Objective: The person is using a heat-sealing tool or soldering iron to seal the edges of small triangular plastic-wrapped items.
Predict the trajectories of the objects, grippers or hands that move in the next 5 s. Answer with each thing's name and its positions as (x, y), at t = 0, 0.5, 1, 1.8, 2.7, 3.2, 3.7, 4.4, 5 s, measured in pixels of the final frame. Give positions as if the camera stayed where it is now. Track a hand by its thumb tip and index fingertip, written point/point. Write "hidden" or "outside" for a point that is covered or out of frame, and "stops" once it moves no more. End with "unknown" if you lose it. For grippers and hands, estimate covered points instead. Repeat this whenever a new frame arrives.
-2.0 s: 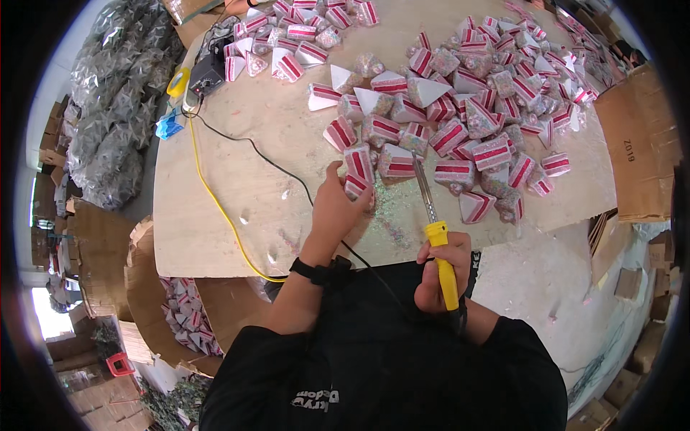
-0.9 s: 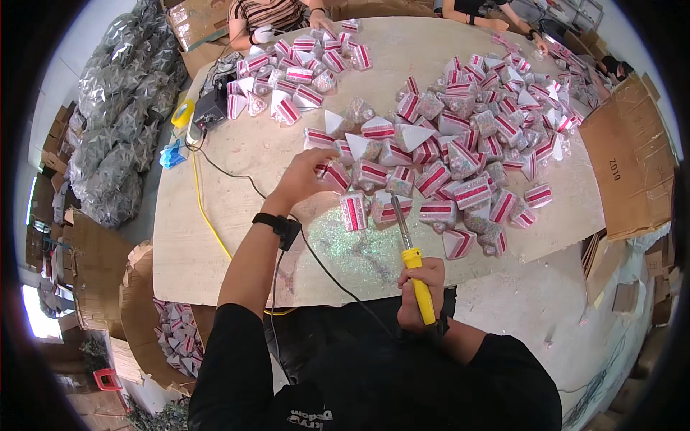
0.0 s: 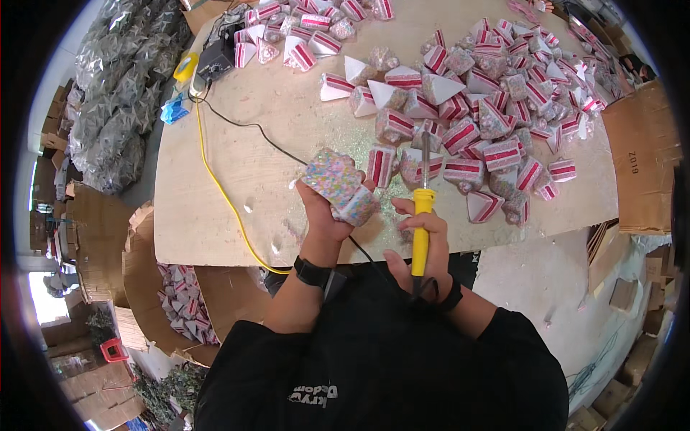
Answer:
yellow-handled soldering iron: (423, 205) (414, 211) (436, 199) (442, 202) (463, 208) (425, 198) (430, 197) (417, 222) (445, 209)
glittery striped cake-slice ornament: (356, 206) (378, 234) (386, 222) (398, 221) (406, 201) (407, 198) (407, 198) (385, 237) (401, 216)
glittery striped cake-slice ornament: (329, 176) (349, 215) (341, 244) (368, 246) (372, 233) (377, 215) (364, 212) (372, 258) (378, 248)
left hand: (304, 166)/(342, 159) (314, 198)/(349, 180) (310, 222)/(309, 208) (379, 247)/(369, 232) (385, 244)/(379, 216) (384, 213)/(388, 195) (362, 203)/(364, 190) (377, 273)/(395, 223) (368, 227)/(392, 211)
right hand: (384, 251)/(410, 222) (367, 256)/(397, 228) (413, 223)/(429, 201) (434, 217)/(443, 196) (442, 227)/(448, 219) (402, 223)/(410, 204) (405, 221)/(415, 203) (381, 272)/(399, 239) (399, 246)/(431, 215)

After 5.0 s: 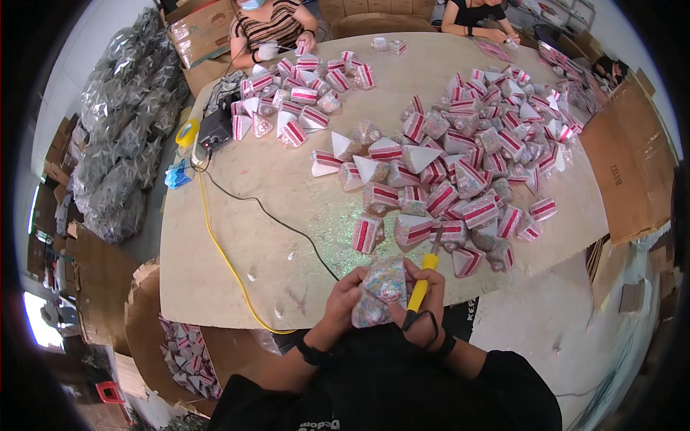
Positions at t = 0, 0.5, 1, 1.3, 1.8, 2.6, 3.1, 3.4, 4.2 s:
yellow-handled soldering iron: (427, 269) (458, 273) (447, 269) (435, 271) (419, 264) (373, 291) (376, 296) (411, 272) (429, 291)
glittery striped cake-slice ornament: (387, 280) (424, 270) (412, 270) (395, 281) (373, 288) (366, 318) (375, 326) (388, 303) (328, 246)
glittery striped cake-slice ornament: (370, 309) (400, 307) (388, 295) (370, 300) (347, 307) (347, 319) (356, 321) (363, 297) (303, 259)
left hand: (359, 292)/(381, 275) (388, 291)/(413, 275) (374, 271)/(406, 281) (349, 273)/(384, 272) (327, 283)/(369, 270) (341, 292)/(367, 306) (352, 291)/(379, 304) (326, 269)/(392, 267) (273, 250)/(311, 221)
right hand: (388, 306)/(415, 276) (423, 288)/(448, 271) (416, 291)/(436, 272) (401, 302)/(423, 278) (384, 311)/(403, 276) (371, 349)/(363, 312) (371, 351)/(364, 318) (370, 331)/(388, 299) (466, 334)/(440, 284)

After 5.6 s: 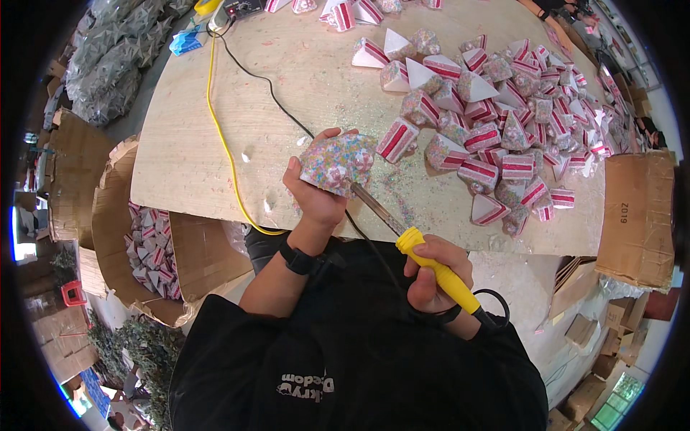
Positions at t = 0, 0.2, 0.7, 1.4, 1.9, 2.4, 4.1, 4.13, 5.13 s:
yellow-handled soldering iron: (414, 245) (415, 245) (416, 244) (415, 243) (414, 240) (427, 235) (419, 239) (419, 239) (412, 246)
glittery striped cake-slice ornament: hidden (360, 157) (352, 151) (353, 153) (354, 154) (361, 160) (359, 174) (358, 174) (364, 176)
right hand: (418, 269)/(418, 250) (417, 267)/(418, 252) (421, 267)/(419, 250) (423, 264)/(421, 244) (427, 260)/(424, 238) (432, 266)/(433, 239) (424, 264)/(421, 246) (425, 266)/(422, 246) (420, 271)/(416, 252)

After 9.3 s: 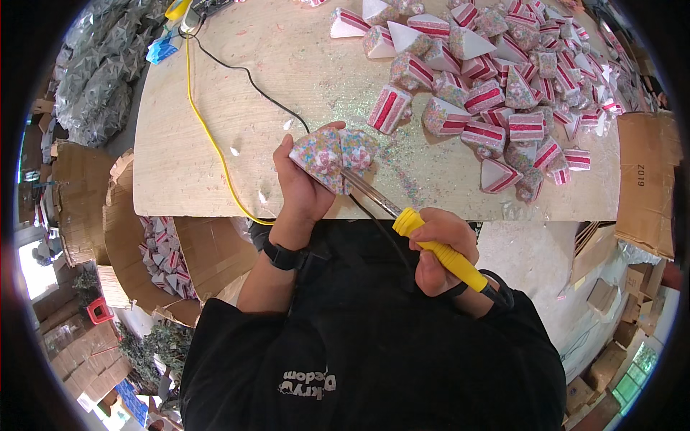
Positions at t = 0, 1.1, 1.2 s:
yellow-handled soldering iron: (412, 225) (406, 211) (404, 211)
right hand: (419, 255)/(419, 234) (406, 239)/(399, 226) (405, 240)/(397, 226)

